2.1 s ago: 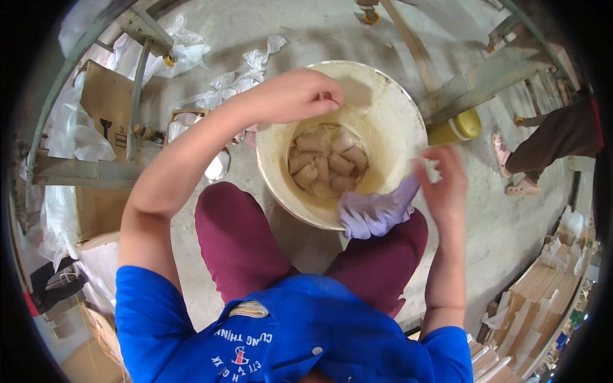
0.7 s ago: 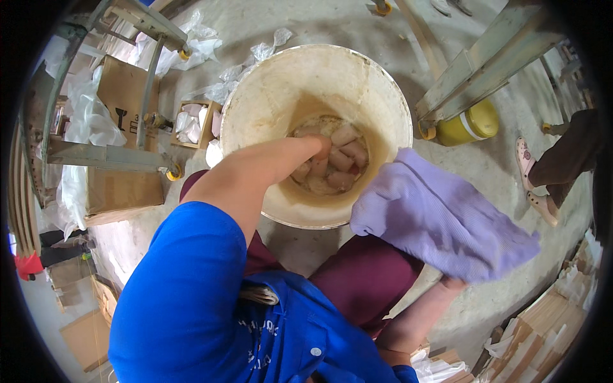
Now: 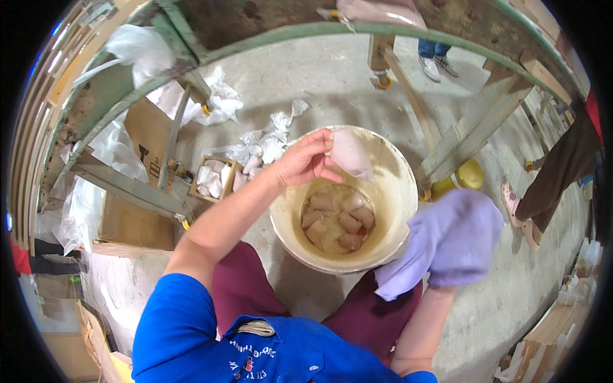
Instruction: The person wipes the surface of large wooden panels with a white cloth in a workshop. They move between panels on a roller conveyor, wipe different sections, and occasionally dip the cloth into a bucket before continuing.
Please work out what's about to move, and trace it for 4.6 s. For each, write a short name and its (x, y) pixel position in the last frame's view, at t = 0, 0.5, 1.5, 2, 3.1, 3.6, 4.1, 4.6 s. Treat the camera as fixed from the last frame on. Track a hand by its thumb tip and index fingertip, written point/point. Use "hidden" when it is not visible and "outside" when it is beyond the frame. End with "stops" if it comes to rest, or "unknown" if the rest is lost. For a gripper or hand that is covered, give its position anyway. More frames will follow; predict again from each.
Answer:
purple cloth: (450, 239) (362, 165) (391, 200) (390, 184) (405, 183) (415, 181) (390, 176) (401, 172)
tied plastic pouch of pink putty: (351, 154) (319, 154) (422, 159) (395, 150) (421, 152) (376, 167) (351, 148) (325, 133)
left hand: (328, 140)/(340, 140) (309, 133)/(326, 129) (365, 188)/(376, 186) (364, 159)/(363, 139) (374, 198)/(368, 175) (361, 155)/(364, 140) (356, 150)/(346, 128) (292, 114)/(336, 112)
right hand: (433, 223)/(451, 203) (333, 153)/(340, 143) (422, 158)/(419, 140) (404, 139)/(399, 125) (415, 148)/(418, 142) (419, 150)/(417, 155) (361, 160)/(370, 147) (380, 173)/(387, 144)

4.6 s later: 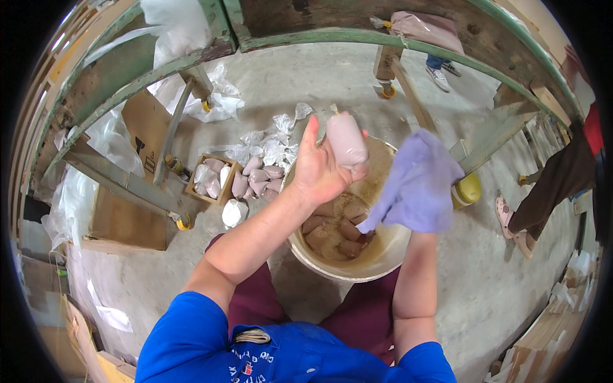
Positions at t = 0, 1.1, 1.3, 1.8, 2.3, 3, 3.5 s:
purple cloth: (419, 184) (408, 190) (417, 176) (399, 199) (405, 200) (418, 184) (450, 188)
tied plastic pouch of pink putty: (346, 140) (363, 193) (383, 210) (371, 155) (386, 169) (233, 143) hidden
left hand: (310, 117)/(354, 119) (374, 173)/(392, 191) (398, 222)/(403, 205) (382, 164)/(373, 128) (398, 186)/(385, 145) (242, 143)/(226, 139) (253, 136)/(248, 126)
right hand: (397, 184)/(407, 156) (372, 183)/(376, 171) (395, 174)/(401, 160) (378, 170)/(391, 152) (378, 188)/(390, 138) (446, 155)/(434, 169) (472, 168)/(466, 164)

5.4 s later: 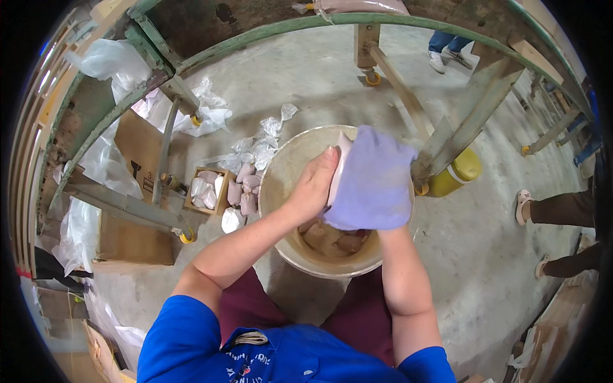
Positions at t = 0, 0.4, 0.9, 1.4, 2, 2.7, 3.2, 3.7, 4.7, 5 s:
purple cloth: (374, 180) (373, 180) (373, 184) (378, 181) (385, 187) (392, 182) (372, 191) (392, 192) (389, 183) (410, 178)
tied plastic pouch of pale pink putty: (339, 169) (335, 162) (337, 149) (340, 154) (342, 162) (352, 166) (342, 172) (364, 149) (355, 140) (376, 152)
left hand: (327, 145)/(349, 163) (319, 137)/(347, 156) (322, 138)/(350, 152) (324, 137)/(352, 153) (316, 133)/(351, 146) (333, 146)/(345, 147) (344, 197)/(334, 145) (331, 145)/(331, 120) (350, 150)/(333, 132) (369, 179)/(351, 147)
right hand: (346, 169)/(357, 144) (342, 185)/(349, 144) (343, 169)/(353, 154) (355, 162)/(363, 147) (357, 164)/(367, 139) (362, 157)/(371, 144) (337, 176)/(351, 154) (371, 169)/(373, 151) (371, 143)/(377, 136) (394, 139)/(396, 142)

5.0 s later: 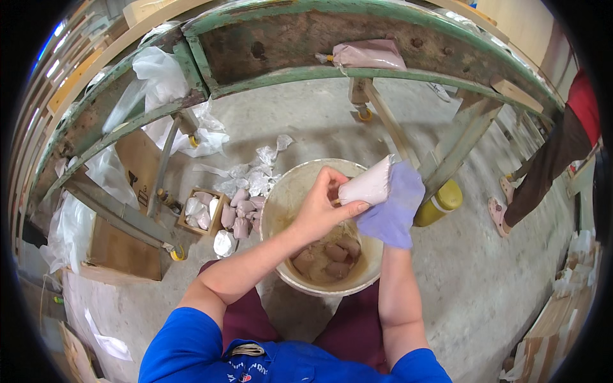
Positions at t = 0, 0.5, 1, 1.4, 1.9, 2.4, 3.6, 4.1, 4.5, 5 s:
purple cloth: (396, 206) (379, 209) (374, 207) (378, 207) (375, 208) (376, 209) (375, 205) (408, 198) stops
tied plastic pouch of pale pink putty: (368, 184) (347, 190) (339, 183) (340, 184) (341, 196) (331, 172) (193, 200) (200, 205) (205, 209) (205, 209)
tied plastic pouch of mauve putty: hidden hidden hidden hidden hidden hidden (344, 248) (344, 248) (349, 250) (350, 235)
left hand: (362, 207)/(346, 179) (357, 212)/(350, 178) (359, 204)/(346, 168) (355, 205)/(346, 172) (361, 216)/(352, 179) (346, 184)/(336, 158) (213, 201)/(197, 192) (331, 237)/(336, 232) (359, 251)/(366, 244) (346, 236)/(348, 231)
right hand: (383, 173)/(384, 176) (351, 199)/(358, 171) (347, 197)/(359, 174) (351, 188)/(364, 172) (358, 194)/(369, 171) (375, 179)/(370, 176) (371, 177)/(375, 180) (394, 172)/(400, 172) (386, 180)/(392, 178) (393, 178)/(398, 175)

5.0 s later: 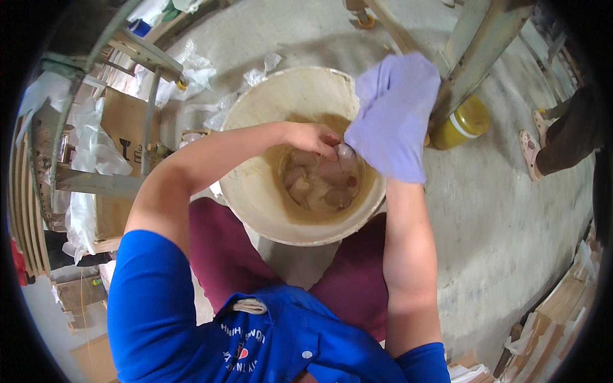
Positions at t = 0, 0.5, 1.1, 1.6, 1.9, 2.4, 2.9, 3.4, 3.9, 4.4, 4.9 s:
purple cloth: (395, 115) (329, 130) (353, 144) (389, 131) (353, 126) (378, 119) (385, 134) (328, 138) (385, 142) (346, 126) (283, 145)
tied plastic pouch of mauve putty: (346, 157) (292, 110) (312, 94) (330, 97) (321, 94) (328, 93) (343, 124) (310, 82) (357, 103) (288, 89) (279, 70)
left hand: (333, 161)/(340, 154) (256, 74)/(309, 84) (253, 74)/(305, 66) (310, 114)/(300, 73) (312, 120)/(304, 73) (320, 117)/(304, 76) (331, 148)/(339, 95) (276, 77)/(310, 70) (299, 83)/(316, 57) (248, 75)/(277, 66) (237, 70)/(279, 59)
right hand: (362, 80)/(375, 76) (295, 107)/(305, 84) (318, 84)/(323, 75) (359, 85)/(367, 59) (318, 90)/(324, 65) (317, 92)/(333, 77) (387, 93)/(365, 99) (300, 121)/(317, 77) (378, 93)/(375, 78) (308, 116)/(321, 92) (258, 115)/(266, 72)

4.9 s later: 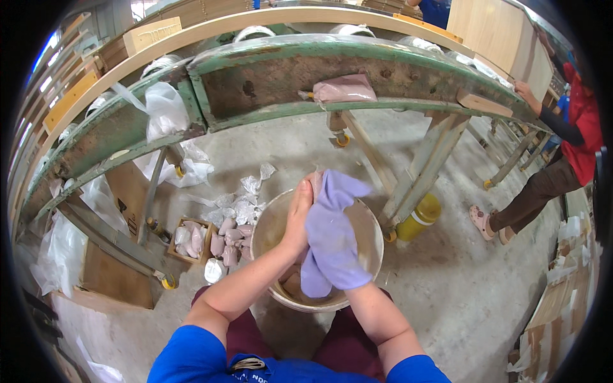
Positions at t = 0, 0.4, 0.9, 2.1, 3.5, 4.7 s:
purple cloth: (332, 233) (316, 215) (346, 202) (350, 226) (346, 242) (338, 237)
tied plastic pouch of mauve putty: (315, 184) (317, 187) (319, 191) (322, 196) (332, 189) hidden
left hand: (306, 180)/(325, 178) (287, 169)/(305, 162) (303, 167)/(329, 169) (307, 176)/(330, 191) (335, 195)/(316, 175) (221, 214)/(217, 203)
right hand: (319, 212)/(326, 186) (297, 188)/(303, 174) (330, 156)/(333, 150) (328, 203)/(333, 195) (340, 203)/(335, 201) (324, 239)/(319, 229)

